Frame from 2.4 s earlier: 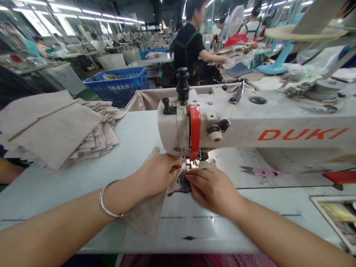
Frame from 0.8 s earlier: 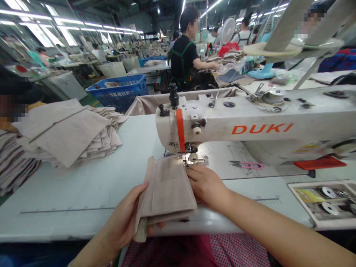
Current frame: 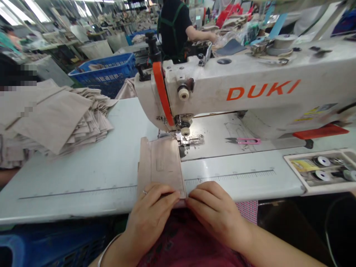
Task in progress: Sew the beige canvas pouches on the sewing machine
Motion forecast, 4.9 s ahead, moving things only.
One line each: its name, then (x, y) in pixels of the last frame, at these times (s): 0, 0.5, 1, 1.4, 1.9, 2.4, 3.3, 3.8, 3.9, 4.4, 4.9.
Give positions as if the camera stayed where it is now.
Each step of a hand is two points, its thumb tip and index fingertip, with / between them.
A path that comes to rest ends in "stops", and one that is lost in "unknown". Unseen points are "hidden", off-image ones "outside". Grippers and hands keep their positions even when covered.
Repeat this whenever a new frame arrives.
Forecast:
beige canvas pouch: (161, 171) (161, 169) (160, 168) (159, 168) (159, 171) (158, 159) (155, 139) (150, 128) (150, 127) (149, 124) (145, 158)
left hand: (173, 199)/(181, 196) (175, 196)/(181, 194) (173, 200)/(179, 198) (168, 177)/(177, 171) (161, 170)/(180, 157) (172, 185)/(181, 172) (168, 156)/(176, 153) (170, 142)/(175, 142) (170, 141)/(174, 141) (170, 140)/(175, 140) (173, 153)/(179, 149)
right hand: (193, 207)/(185, 202) (192, 203)/(185, 202) (187, 203)/(184, 202) (184, 199)/(177, 199) (182, 193)/(180, 199) (179, 184)/(175, 184) (179, 162)/(172, 157) (180, 156)/(174, 151) (180, 156)/(173, 151) (179, 155)/(173, 152) (184, 155)/(175, 150)

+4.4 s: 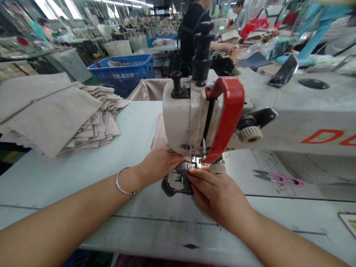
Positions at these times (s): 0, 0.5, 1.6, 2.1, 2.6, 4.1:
beige canvas pouch: (162, 138) (152, 183) (154, 176) (154, 159) (155, 150) (156, 149)
left hand: (183, 159)/(188, 159) (187, 181)/(195, 176) (185, 202)/(194, 189) (188, 179)/(194, 172) (182, 173)/(188, 169) (188, 164)/(190, 164)
right hand: (195, 186)/(187, 179) (201, 186)/(190, 177) (201, 189)/(189, 181) (204, 181)/(195, 180) (206, 170)/(214, 176) (199, 170)/(194, 170)

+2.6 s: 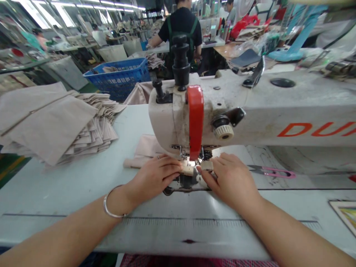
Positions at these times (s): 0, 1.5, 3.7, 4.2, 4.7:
beige canvas pouch: (44, 122) (44, 122) (45, 194) (153, 251) outside
left hand: (179, 172)/(184, 168) (184, 163)/(186, 163) unknown
right hand: (202, 168)/(209, 173) (195, 168)/(190, 169) (112, 264)/(151, 159) outside outside

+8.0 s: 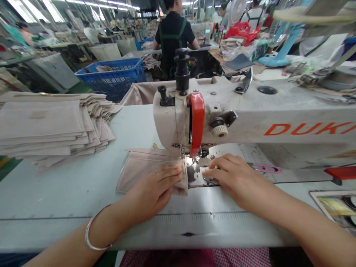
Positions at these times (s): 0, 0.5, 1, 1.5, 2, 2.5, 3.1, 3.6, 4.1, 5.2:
beige canvas pouch: (151, 171) (151, 173) (151, 163) (154, 165) (153, 164) (153, 164) (151, 163) (150, 152) (150, 146) (156, 210)
left hand: (172, 190)/(186, 176) (176, 186)/(190, 177) (178, 180)/(188, 174) (179, 188)/(188, 184) (181, 185)/(187, 186) (180, 187)/(186, 186) (178, 186)/(186, 184) (180, 171)/(185, 170) (177, 158)/(182, 158) (177, 166)/(180, 171)
right hand: (219, 179)/(206, 177) (192, 201)/(191, 202) (191, 197)/(183, 194) (196, 196)/(189, 195) (194, 192)/(187, 190) (196, 194)/(190, 193) (196, 193)/(184, 186) (194, 185)/(184, 173) (192, 184)/(185, 175) (190, 191)/(178, 178)

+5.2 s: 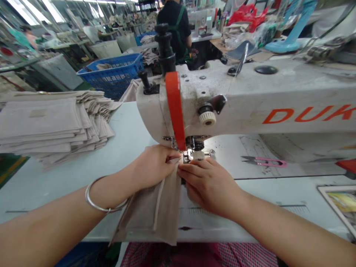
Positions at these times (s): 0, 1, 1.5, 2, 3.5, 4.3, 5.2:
beige canvas pouch: (153, 204) (161, 198) (165, 195) (165, 193) (161, 181) (159, 156) (154, 137)
left hand: (174, 161)/(178, 166) (147, 192)/(156, 176) (175, 245)/(190, 227) (181, 239)/(191, 232) (172, 222)/(186, 215) (175, 180)/(184, 177) (174, 153)/(181, 153)
right hand: (187, 185)/(176, 173) (181, 249)/(176, 214) (194, 251)/(189, 248) (203, 253)/(194, 247) (191, 229)/(180, 218) (187, 191)/(179, 182) (187, 176)/(180, 170)

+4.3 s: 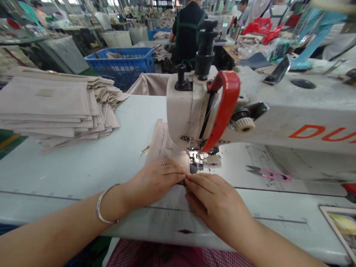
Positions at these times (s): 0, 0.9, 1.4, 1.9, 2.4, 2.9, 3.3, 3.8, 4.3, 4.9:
beige canvas pouch: (166, 154) (162, 134) (147, 167) (155, 177) (155, 174) (157, 153) (156, 148) (155, 141) (157, 148) (156, 144)
left hand: (180, 180)/(189, 179) (179, 153)/(186, 154) (184, 171)/(191, 166) (180, 202)/(188, 186) (181, 198)/(192, 190) (182, 176)/(190, 172) (182, 171)/(190, 167) (178, 164)/(183, 160) (184, 169)/(188, 167) (185, 158)/(188, 160)
right hand: (191, 193)/(184, 182) (192, 177)/(185, 171) (196, 179)/(188, 173) (199, 185)/(189, 184) (195, 187)/(186, 184) (198, 179)/(188, 171) (197, 177)/(190, 171) (204, 164)/(206, 170) (195, 173)/(191, 175) (197, 165)/(192, 165)

